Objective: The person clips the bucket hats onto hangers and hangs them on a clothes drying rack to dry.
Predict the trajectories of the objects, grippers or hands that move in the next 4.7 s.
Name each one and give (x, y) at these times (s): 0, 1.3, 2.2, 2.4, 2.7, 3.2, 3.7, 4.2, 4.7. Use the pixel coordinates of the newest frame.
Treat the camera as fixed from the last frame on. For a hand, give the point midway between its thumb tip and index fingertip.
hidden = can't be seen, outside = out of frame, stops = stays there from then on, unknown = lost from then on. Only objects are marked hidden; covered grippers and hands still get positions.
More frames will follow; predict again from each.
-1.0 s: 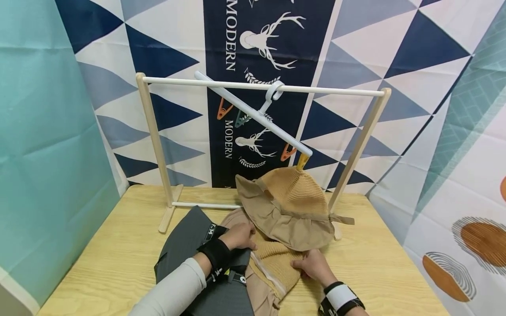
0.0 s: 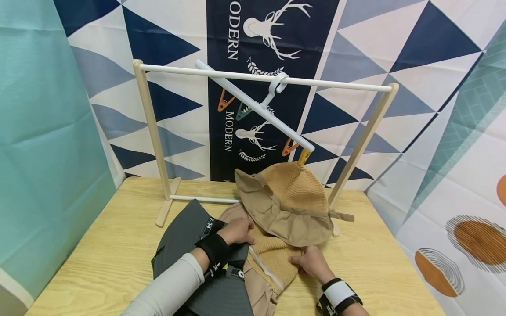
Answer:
left hand: (263, 236) (264, 236) (263, 236) (262, 236) (262, 236) (258, 238) (261, 229) (271, 220) (272, 214)
right hand: (302, 262) (302, 261) (304, 261) (304, 262) (304, 264) (300, 271) (299, 258) (299, 253) (299, 247)

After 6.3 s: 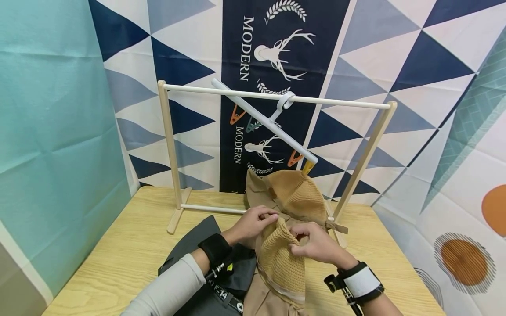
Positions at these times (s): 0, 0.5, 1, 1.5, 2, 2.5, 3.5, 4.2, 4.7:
tan bucket hat with knitted crown: (277, 270) (277, 271) (284, 267) (289, 262) (288, 256) (279, 243) (276, 240) (274, 225) (272, 219)
left hand: (286, 216) (286, 216) (283, 218) (282, 211) (285, 205) (280, 197) (279, 193) (277, 177) (276, 172)
right hand: (301, 247) (295, 241) (302, 233) (306, 226) (300, 219) (296, 212) (290, 203) (287, 184) (285, 180)

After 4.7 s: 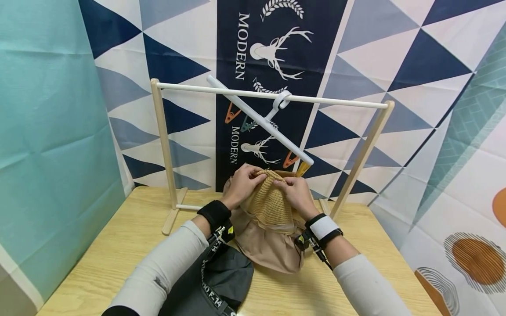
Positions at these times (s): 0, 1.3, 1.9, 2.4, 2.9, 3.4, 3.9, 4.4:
tan bucket hat with knitted crown: (270, 221) (273, 220) (274, 221) (277, 222) (281, 226) (281, 227) (277, 222) (280, 218)
left hand: (274, 173) (283, 167) (292, 161) (302, 158) (304, 162) (303, 165) (299, 164) (299, 165)
right hand: (282, 181) (289, 182) (293, 185) (301, 187) (303, 188) (302, 190) (300, 184) (299, 182)

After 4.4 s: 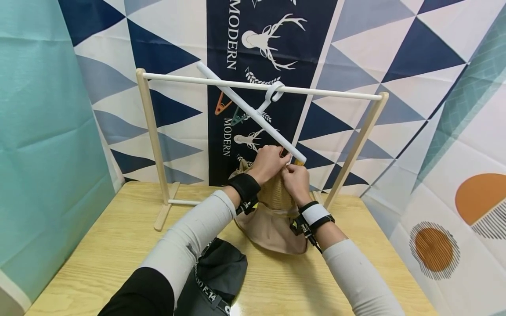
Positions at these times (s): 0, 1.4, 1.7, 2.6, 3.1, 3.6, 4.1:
left hand: (292, 158) (291, 159) (290, 159) (287, 163) (284, 165) (278, 167) (272, 171)
right hand: (292, 174) (291, 169) (291, 170) (295, 171) (295, 175) (290, 181) (285, 188)

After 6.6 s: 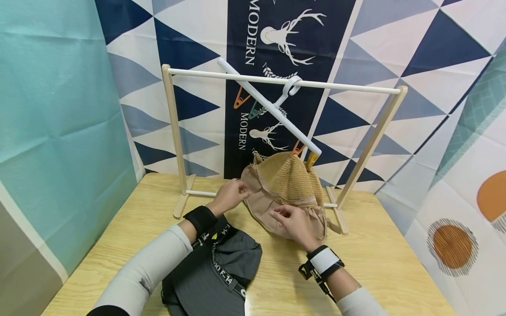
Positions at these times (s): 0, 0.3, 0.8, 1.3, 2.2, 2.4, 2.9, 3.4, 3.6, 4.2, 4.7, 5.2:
left hand: (258, 192) (255, 198) (254, 208) (252, 213) (251, 228) (251, 229) (251, 232) (250, 237) (249, 238) (246, 238) (246, 237) (246, 229)
right hand: (279, 213) (278, 219) (275, 228) (272, 236) (266, 253) (264, 256) (260, 261) (260, 263) (261, 264) (262, 266) (262, 265) (264, 253)

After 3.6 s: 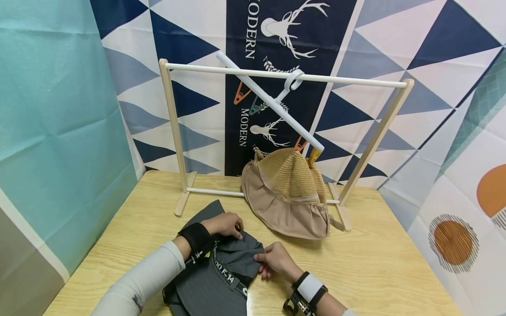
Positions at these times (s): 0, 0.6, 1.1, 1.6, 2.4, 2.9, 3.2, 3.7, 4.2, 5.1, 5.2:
dark gray bucket hat with lettered band: (214, 262) (214, 262) (214, 263) (217, 260) (230, 251) (237, 240) (239, 232) (243, 218) (248, 209) (255, 187) (255, 185)
left hand: (250, 236) (248, 236) (248, 234) (248, 227) (249, 207) (247, 195) (245, 186) (244, 174) (244, 165) (246, 146) (246, 144)
right hand: (263, 262) (264, 264) (264, 263) (267, 250) (268, 226) (269, 214) (268, 205) (264, 189) (263, 179) (264, 157) (264, 154)

